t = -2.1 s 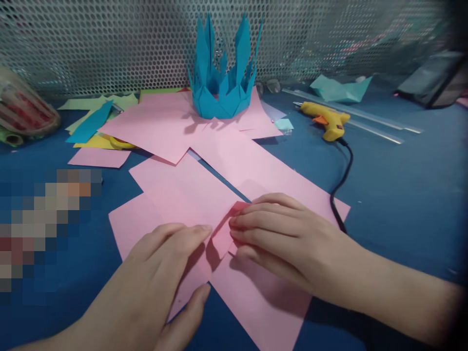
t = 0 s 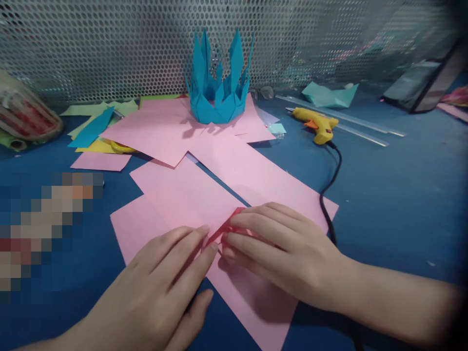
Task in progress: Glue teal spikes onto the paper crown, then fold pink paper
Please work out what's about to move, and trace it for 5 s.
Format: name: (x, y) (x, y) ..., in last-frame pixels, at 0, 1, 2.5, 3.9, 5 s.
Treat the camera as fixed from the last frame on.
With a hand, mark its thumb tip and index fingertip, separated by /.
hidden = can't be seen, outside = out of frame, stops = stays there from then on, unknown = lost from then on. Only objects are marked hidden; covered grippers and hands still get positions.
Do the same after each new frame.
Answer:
small folded pink paper: (222, 234) (218, 250) (219, 249) (220, 261) (212, 246)
left hand: (200, 282)/(219, 249) (188, 261)/(204, 246) (201, 274)/(207, 260) (209, 245)/(202, 263) (200, 226)/(186, 248)
right hand: (234, 242)/(228, 241) (235, 237)/(218, 233) (231, 241)/(234, 244) (216, 247)/(215, 253) (227, 229)/(228, 239)

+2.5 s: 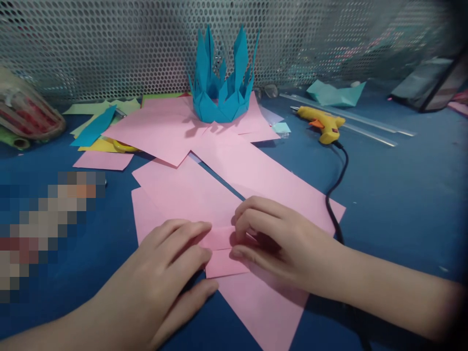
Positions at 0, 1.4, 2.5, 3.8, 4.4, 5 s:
small folded pink paper: (223, 251) (225, 264) (216, 248) (211, 245) (209, 241) (208, 267)
left hand: (205, 276)/(211, 262) (213, 247)/(206, 265) (204, 227)/(189, 250) (189, 221)/(169, 254) (187, 223)/(168, 224) (208, 237)/(200, 250)
right hand: (235, 243)/(238, 245) (221, 249)/(219, 255) (231, 230)/(232, 241) (245, 223)/(277, 261) (233, 226)/(262, 241) (221, 288)/(232, 261)

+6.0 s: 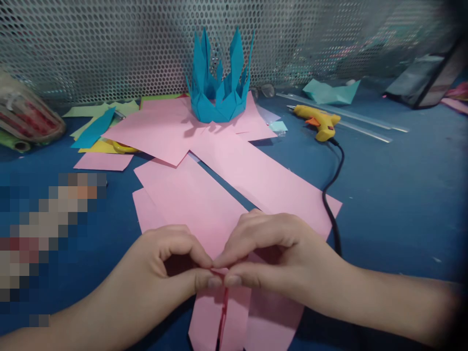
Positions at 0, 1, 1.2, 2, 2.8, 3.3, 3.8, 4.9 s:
small folded pink paper: (221, 302) (231, 295) (232, 298) (216, 244) (223, 242) (224, 241) (225, 245) (227, 245)
left hand: (219, 276)/(214, 289) (218, 266)/(218, 283) (221, 272)/(217, 288) (204, 236)/(194, 251) (187, 271)/(220, 263) (188, 279)/(225, 265) (185, 277)/(220, 263) (193, 279)/(222, 273)
right hand: (218, 279)/(209, 271) (220, 268)/(220, 271) (219, 266)/(228, 280) (235, 255)/(212, 214) (229, 241)/(221, 223) (238, 231)/(232, 239) (244, 239)/(241, 252) (241, 240)/(224, 247)

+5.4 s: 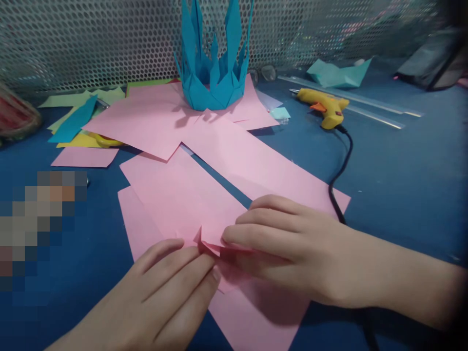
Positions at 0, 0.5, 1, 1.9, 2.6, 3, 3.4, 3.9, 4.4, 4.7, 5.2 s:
small folded pink paper: (219, 253) (216, 250) (217, 252) (229, 242) (225, 240) (226, 240) (227, 240) (227, 238) (226, 245) (224, 244) (219, 245)
left hand: (184, 294)/(216, 281) (194, 295)/(216, 284) (198, 294)/(219, 284) (188, 287)/(228, 264) (202, 303)/(234, 276) (208, 300)/(235, 274) (203, 305)/(231, 279) (210, 305)/(234, 273) (208, 298)/(226, 267) (200, 286)/(226, 260) (202, 282)/(217, 264)
right hand: (247, 260)/(235, 267) (281, 294)/(221, 272) (275, 297)/(222, 280) (269, 234)/(251, 241) (267, 239)/(238, 239) (266, 236)/(246, 244) (265, 238)/(253, 254) (261, 258)/(240, 254) (260, 252)/(232, 251) (249, 251)/(229, 250) (246, 249)/(223, 246)

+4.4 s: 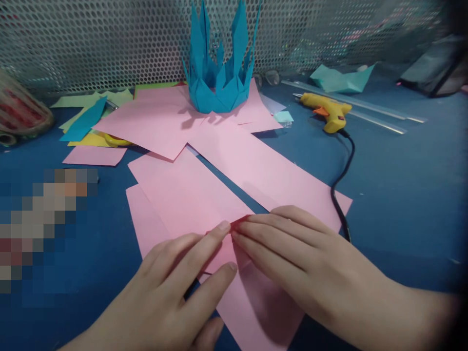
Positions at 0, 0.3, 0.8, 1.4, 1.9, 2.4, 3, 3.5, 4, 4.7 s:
small folded pink paper: (230, 242) (229, 241) (223, 241) (225, 239) (221, 247) (222, 250) (221, 248) (222, 250) (215, 242) (215, 244)
left hand: (213, 292)/(229, 263) (205, 280)/(230, 256) (207, 277)/(222, 260) (199, 279)/(225, 254) (184, 292)/(224, 278) (196, 315)/(230, 301) (224, 275)/(211, 225) (195, 263)/(215, 253) (198, 249)/(205, 240) (187, 263)/(203, 246)
right hand: (264, 248)/(236, 249) (254, 247)/(233, 247) (250, 244)/(227, 243) (256, 248)/(232, 249) (256, 247)/(230, 248) (248, 260)/(224, 256) (255, 266)/(227, 260) (259, 257)/(230, 248) (231, 253)/(223, 238) (223, 258)/(221, 239)

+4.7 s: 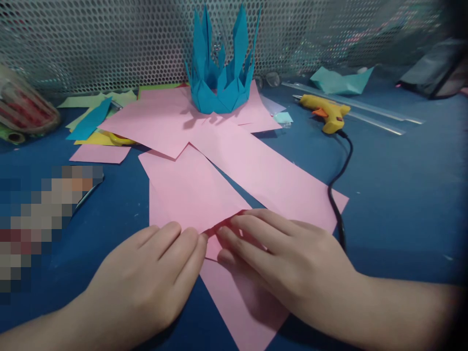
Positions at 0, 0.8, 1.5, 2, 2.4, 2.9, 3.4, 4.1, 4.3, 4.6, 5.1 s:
left hand: (188, 252)/(203, 239) (197, 240)/(204, 235) (194, 250)/(211, 237) (193, 246)/(208, 240) (190, 251)/(208, 239) (183, 256)/(204, 239) (187, 261)/(204, 247) (190, 262)/(212, 246) (187, 258)/(207, 244) (193, 257)/(214, 247) (204, 241)/(205, 213)
right hand: (223, 250)/(220, 233) (238, 246)/(225, 239) (248, 245)/(226, 237) (251, 242)/(226, 237) (256, 251)/(221, 234) (254, 250)/(221, 238) (254, 244)/(224, 236) (254, 240)/(227, 240) (250, 243)/(226, 242) (243, 232)/(220, 207) (239, 229)/(234, 240)

